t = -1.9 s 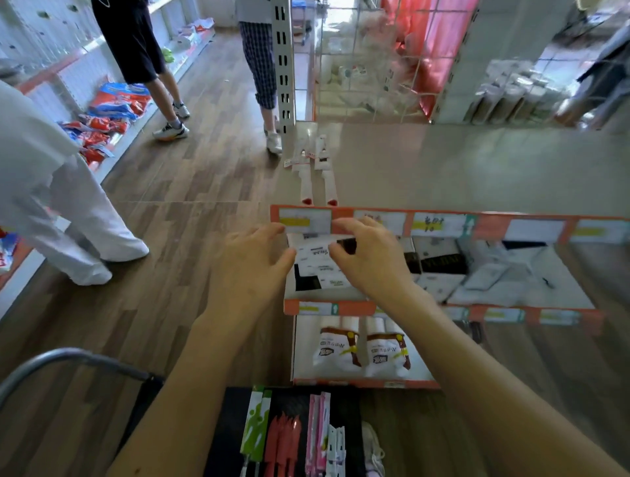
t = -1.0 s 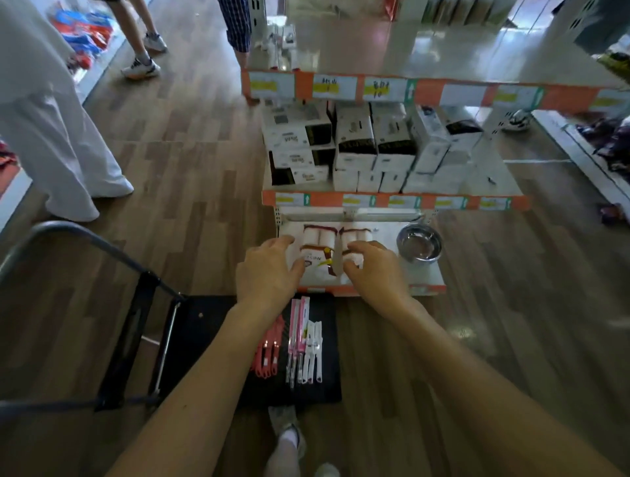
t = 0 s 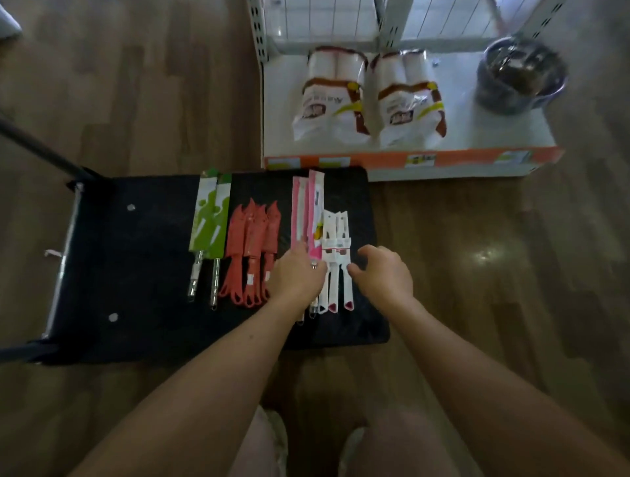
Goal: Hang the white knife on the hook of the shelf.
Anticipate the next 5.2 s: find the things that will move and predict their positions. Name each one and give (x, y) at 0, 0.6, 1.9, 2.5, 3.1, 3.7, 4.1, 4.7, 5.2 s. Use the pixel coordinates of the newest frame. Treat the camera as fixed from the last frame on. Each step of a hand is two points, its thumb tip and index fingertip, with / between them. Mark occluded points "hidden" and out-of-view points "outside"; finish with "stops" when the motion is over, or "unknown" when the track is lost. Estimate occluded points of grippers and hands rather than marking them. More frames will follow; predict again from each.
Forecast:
white knife with sheath: (327, 260) (327, 260) (329, 259) (325, 244) (308, 193) hidden hidden hidden hidden
white knife with sheath: (345, 260) (345, 260) (349, 264) (352, 252) (356, 197) hidden hidden hidden hidden
left hand: (324, 255)/(308, 243) (332, 261)/(315, 240) (333, 268)/(327, 264) (330, 252)/(322, 249) (317, 202)/(311, 200) unknown
right hand: (348, 258)/(356, 245) (335, 260)/(344, 249) (343, 268)/(345, 265) (347, 258)/(349, 254) (350, 206)/(347, 204) unknown

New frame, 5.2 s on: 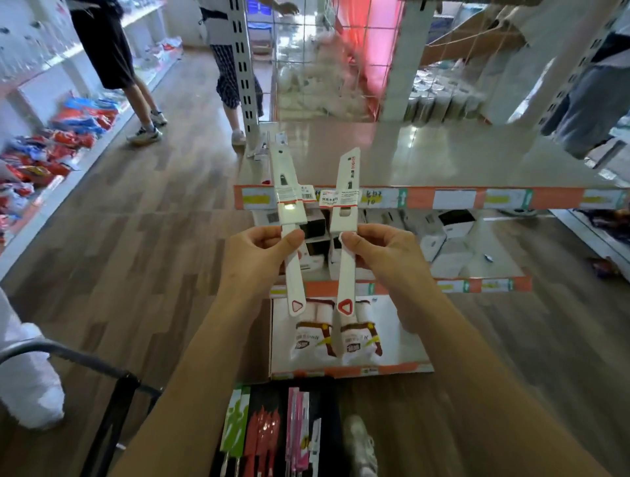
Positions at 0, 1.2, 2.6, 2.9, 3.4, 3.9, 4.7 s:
white knife with sheath: (290, 226) (269, 144) (313, 114) (317, 125) (321, 140) (316, 158) (317, 163)
white knife with sheath: (348, 228) (300, 151) (303, 146) stops
left hand: (301, 228)/(295, 227) (276, 142)/(270, 144) (312, 144)/(308, 154) (321, 155)/(314, 156) (316, 140)/(305, 134) (311, 160)/(299, 150) (315, 169)/(304, 159)
right hand: (343, 231)/(338, 227) (295, 152)/(298, 155) (308, 106)/(308, 117) (316, 121)/(315, 132) (323, 123)/(320, 124) (318, 141)/(315, 147) (318, 148)/(320, 156)

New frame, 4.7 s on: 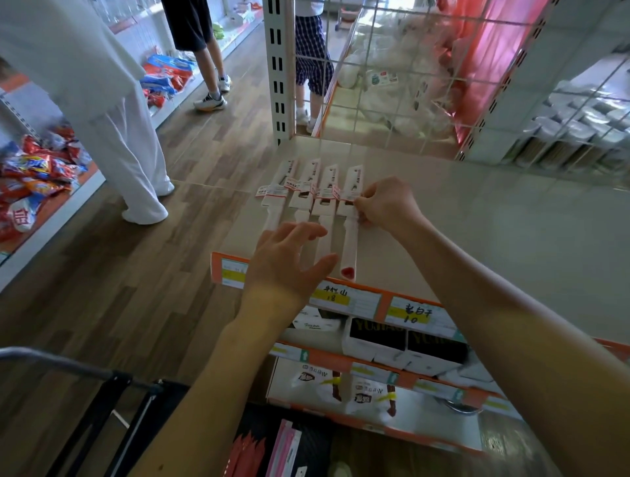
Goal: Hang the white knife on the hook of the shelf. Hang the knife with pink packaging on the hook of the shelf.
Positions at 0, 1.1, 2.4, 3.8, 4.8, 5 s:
knife in pink packaging: (292, 454) (292, 454) (292, 454) (292, 454) (289, 434) (287, 425)
left hand: (334, 249)/(324, 224) (308, 288)/(301, 266) outside outside outside outside
right hand: (356, 197)/(358, 206) (358, 229)/(368, 210) outside outside outside outside

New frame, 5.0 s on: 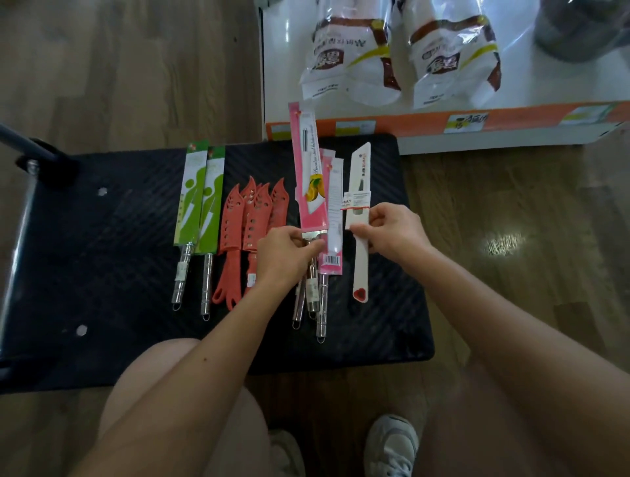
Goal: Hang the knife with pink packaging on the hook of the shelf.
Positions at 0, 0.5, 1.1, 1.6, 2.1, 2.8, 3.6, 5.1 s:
white knife with sheath: (359, 221) outside hidden hidden hidden hidden hidden hidden
knife in pink packaging: (312, 205) (326, 106) hidden hidden hidden hidden hidden hidden
left hand: (328, 238)/(316, 240) outside unknown
right hand: (349, 220)/(356, 218) outside unknown

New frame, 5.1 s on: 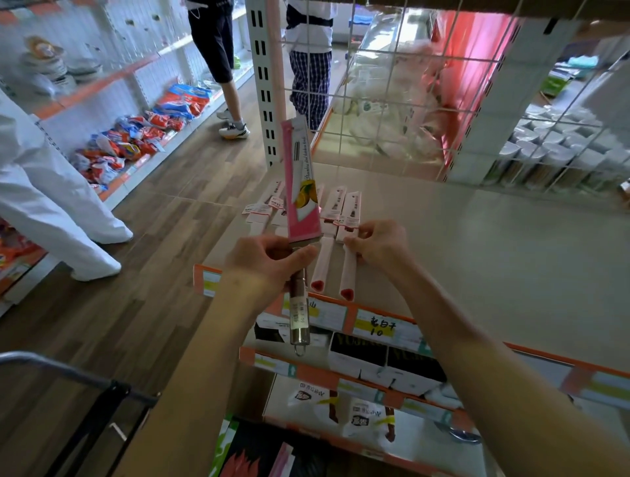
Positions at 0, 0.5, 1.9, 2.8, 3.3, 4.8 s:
knife in pink packaging: (303, 218) (369, 214) (412, 205) (402, 224) (398, 233) (389, 229)
left hand: (318, 244)/(307, 244) (365, 252)/(378, 254) (401, 264)/(416, 265) (392, 248)/(396, 235) (394, 251)/(399, 239) (385, 252)/(379, 235)
right hand: (345, 232)/(347, 231) (385, 211)/(375, 217) (406, 207)/(405, 208) (397, 219)/(403, 222) (389, 227)/(397, 231) (392, 220)/(394, 214)

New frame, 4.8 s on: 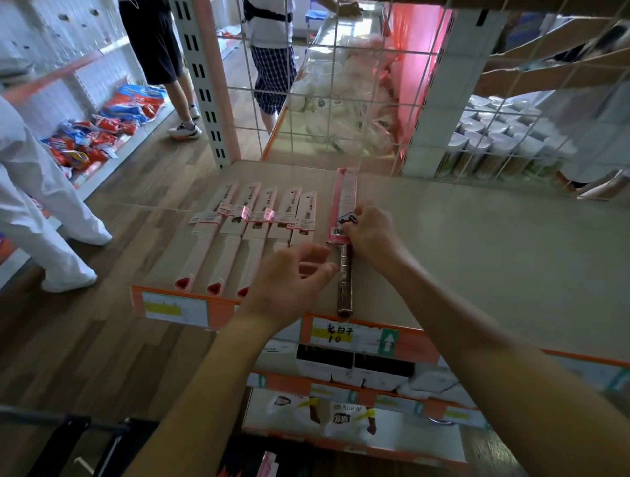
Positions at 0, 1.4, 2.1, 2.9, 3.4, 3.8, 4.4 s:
knife in pink packaging: (345, 228) (314, 280) hidden hidden hidden hidden hidden
left hand: (336, 255)/(331, 236) (226, 474)/(232, 433) outside outside outside outside outside
right hand: (347, 219)/(350, 212) (277, 453)/(292, 425) outside outside outside outside outside

